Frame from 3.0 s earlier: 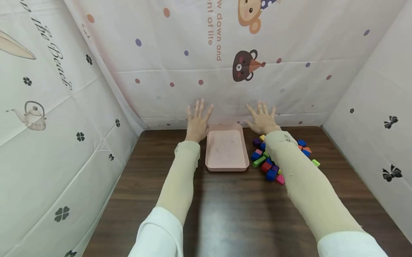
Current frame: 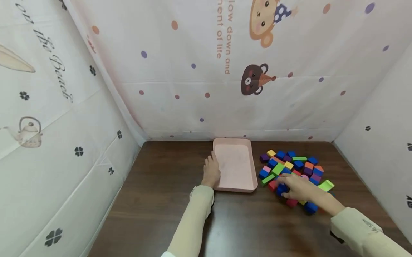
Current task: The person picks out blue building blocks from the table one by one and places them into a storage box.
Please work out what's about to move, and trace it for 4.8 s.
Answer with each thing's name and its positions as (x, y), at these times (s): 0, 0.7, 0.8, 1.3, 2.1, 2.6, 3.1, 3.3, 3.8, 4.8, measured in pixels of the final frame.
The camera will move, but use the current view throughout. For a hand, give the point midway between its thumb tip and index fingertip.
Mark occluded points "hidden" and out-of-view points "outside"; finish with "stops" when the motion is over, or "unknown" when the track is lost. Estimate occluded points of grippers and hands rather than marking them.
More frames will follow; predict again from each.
blue cube block: (282, 189) (233, 145) (227, 145) (219, 149) stops
blue cube block: (311, 208) (311, 208) (311, 208) (311, 208) (311, 208) (311, 208) (311, 208) (311, 208) (312, 207) (303, 190)
right hand: (282, 194) (233, 147) (227, 146) (221, 150) (239, 150) (295, 187) (314, 211) (313, 210) (318, 211) (304, 194)

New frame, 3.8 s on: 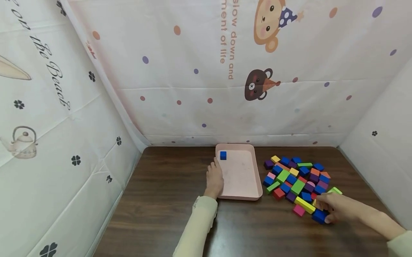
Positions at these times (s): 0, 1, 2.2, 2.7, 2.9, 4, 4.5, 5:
blue cube block: (320, 216) (311, 199) (231, 155) stops
blue cube block: (285, 161) (285, 161) (285, 161) (285, 161) (285, 161) (285, 161) (285, 162) (272, 153)
right hand: (326, 220) (311, 202) (233, 157) (232, 159) (230, 157) (283, 155) (286, 164) unknown

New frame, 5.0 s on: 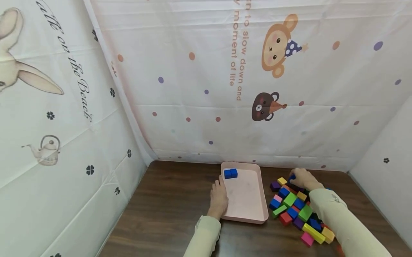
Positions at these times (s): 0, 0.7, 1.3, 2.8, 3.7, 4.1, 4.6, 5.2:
blue cube block: (279, 173) (261, 159) (244, 170) (241, 172) stops
blue cube block: (304, 184) (304, 184) (304, 184) (302, 183) (298, 178) (280, 162) (252, 163) (247, 173)

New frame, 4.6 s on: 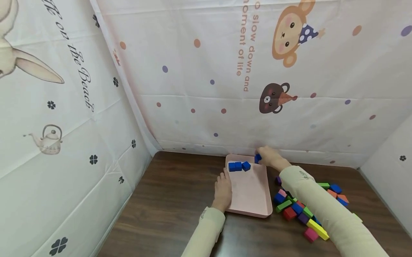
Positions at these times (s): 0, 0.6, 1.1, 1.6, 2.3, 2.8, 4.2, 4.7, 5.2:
blue cube block: (257, 158) (252, 167) stops
blue cube block: (279, 198) (279, 198) (279, 198) (279, 198) (277, 197) (280, 189) hidden (259, 169) (259, 169)
right hand: (260, 160) (255, 167) (265, 160) (279, 199) (280, 201) (281, 194) unknown

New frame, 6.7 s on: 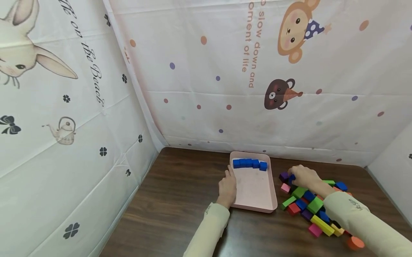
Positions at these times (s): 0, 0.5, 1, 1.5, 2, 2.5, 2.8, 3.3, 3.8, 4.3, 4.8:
blue cube block: (292, 178) (271, 163) (246, 171) stops
blue cube block: (325, 188) (325, 188) (325, 188) (325, 188) (325, 188) (325, 188) (324, 187) (324, 187) (286, 161) (253, 173) (251, 171)
right hand: (293, 181) (272, 165) (248, 172) (252, 166) (309, 168) (329, 189) (327, 188) (329, 187) (288, 163) (254, 173) (254, 173)

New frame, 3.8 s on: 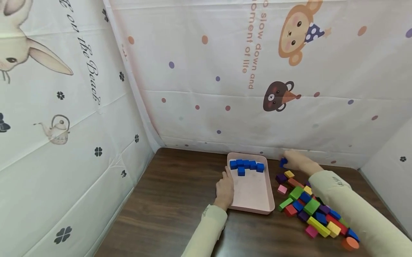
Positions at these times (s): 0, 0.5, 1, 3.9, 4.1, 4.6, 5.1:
blue cube block: (283, 162) (250, 173) stops
blue cube block: (336, 187) (336, 187) (336, 187) hidden (309, 166) (264, 174) (256, 177)
right hand: (285, 164) (252, 174) (251, 174) unknown

